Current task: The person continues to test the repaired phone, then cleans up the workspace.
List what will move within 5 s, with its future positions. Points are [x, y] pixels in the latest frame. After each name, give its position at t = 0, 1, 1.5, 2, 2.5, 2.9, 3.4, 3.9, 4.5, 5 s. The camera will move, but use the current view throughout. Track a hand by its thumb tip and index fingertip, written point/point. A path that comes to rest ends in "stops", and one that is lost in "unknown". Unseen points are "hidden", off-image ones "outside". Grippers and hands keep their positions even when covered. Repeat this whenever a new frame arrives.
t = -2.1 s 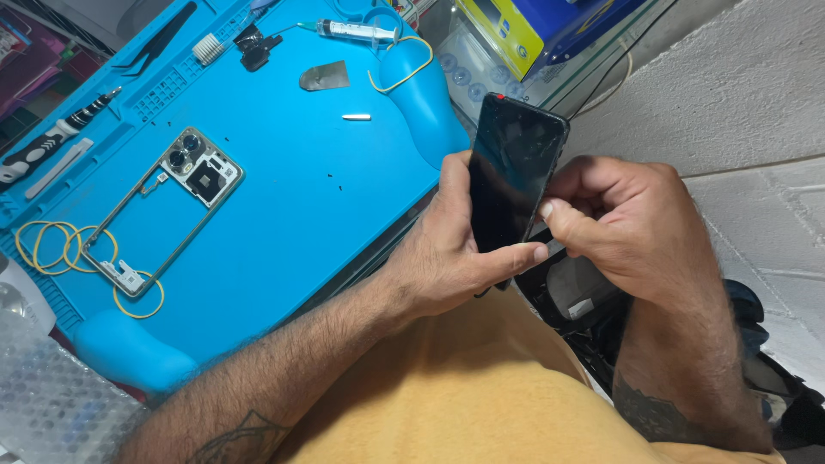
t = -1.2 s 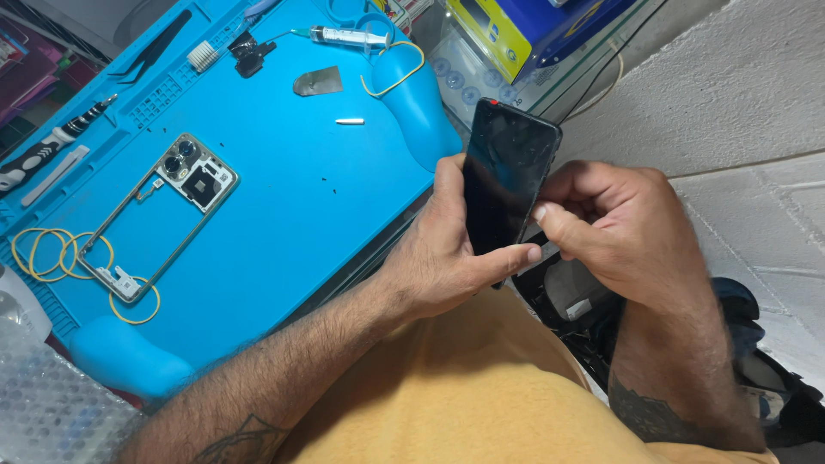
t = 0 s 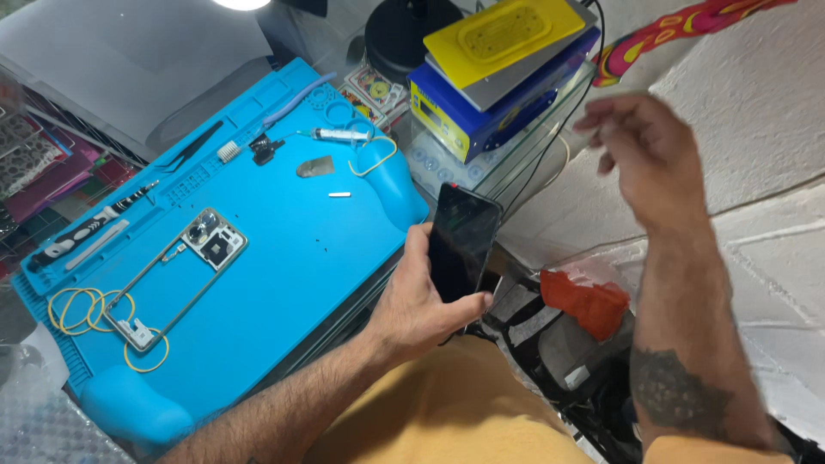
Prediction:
black smartphone with red tab: [462, 246] [474, 248] [477, 247] [477, 248] [477, 247] [444, 226] [440, 243] [445, 243] [445, 235] [454, 237]
yellow silicone pad: [504, 35] [504, 35] [504, 35] [505, 46] [511, 43] [490, 67] [490, 67] [490, 67] [490, 67] hidden
left hand: [487, 304]/[451, 243] [494, 308]/[459, 250] [493, 307]/[463, 249] [489, 310]/[459, 247] [488, 309]/[455, 242] [479, 274]/[451, 231] [461, 286]/[463, 233] [460, 293]/[465, 229] [479, 281]/[453, 253] [489, 288]/[458, 245]
right hand: [607, 141]/[589, 120] [587, 66]/[557, 18] [603, 61]/outside [557, 81]/[490, 21] [573, 48]/[504, 17] [537, 195]/[539, 177] [464, 252]/[463, 245] [469, 250]/[462, 250] [479, 249]/[474, 253] [485, 262]/[484, 263]

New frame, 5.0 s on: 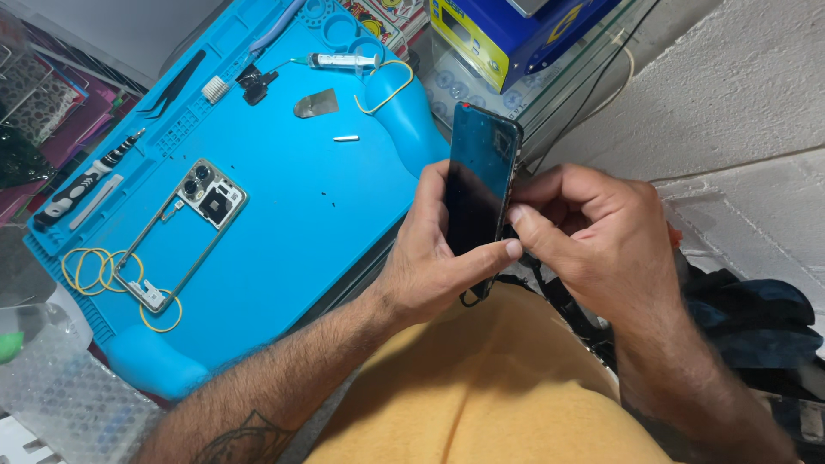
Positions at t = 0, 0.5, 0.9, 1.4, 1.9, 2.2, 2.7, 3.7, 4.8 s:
left hand: [519, 251]/[483, 194] [523, 256]/[486, 184] [525, 258]/[484, 185] [525, 259]/[481, 188] stops
right hand: [516, 216]/[514, 216] [520, 221]/[518, 225] [523, 224]/[519, 224] [525, 223]/[520, 221] [526, 223]/[523, 223] [528, 222]/[523, 223] [528, 228]/[522, 220] stops

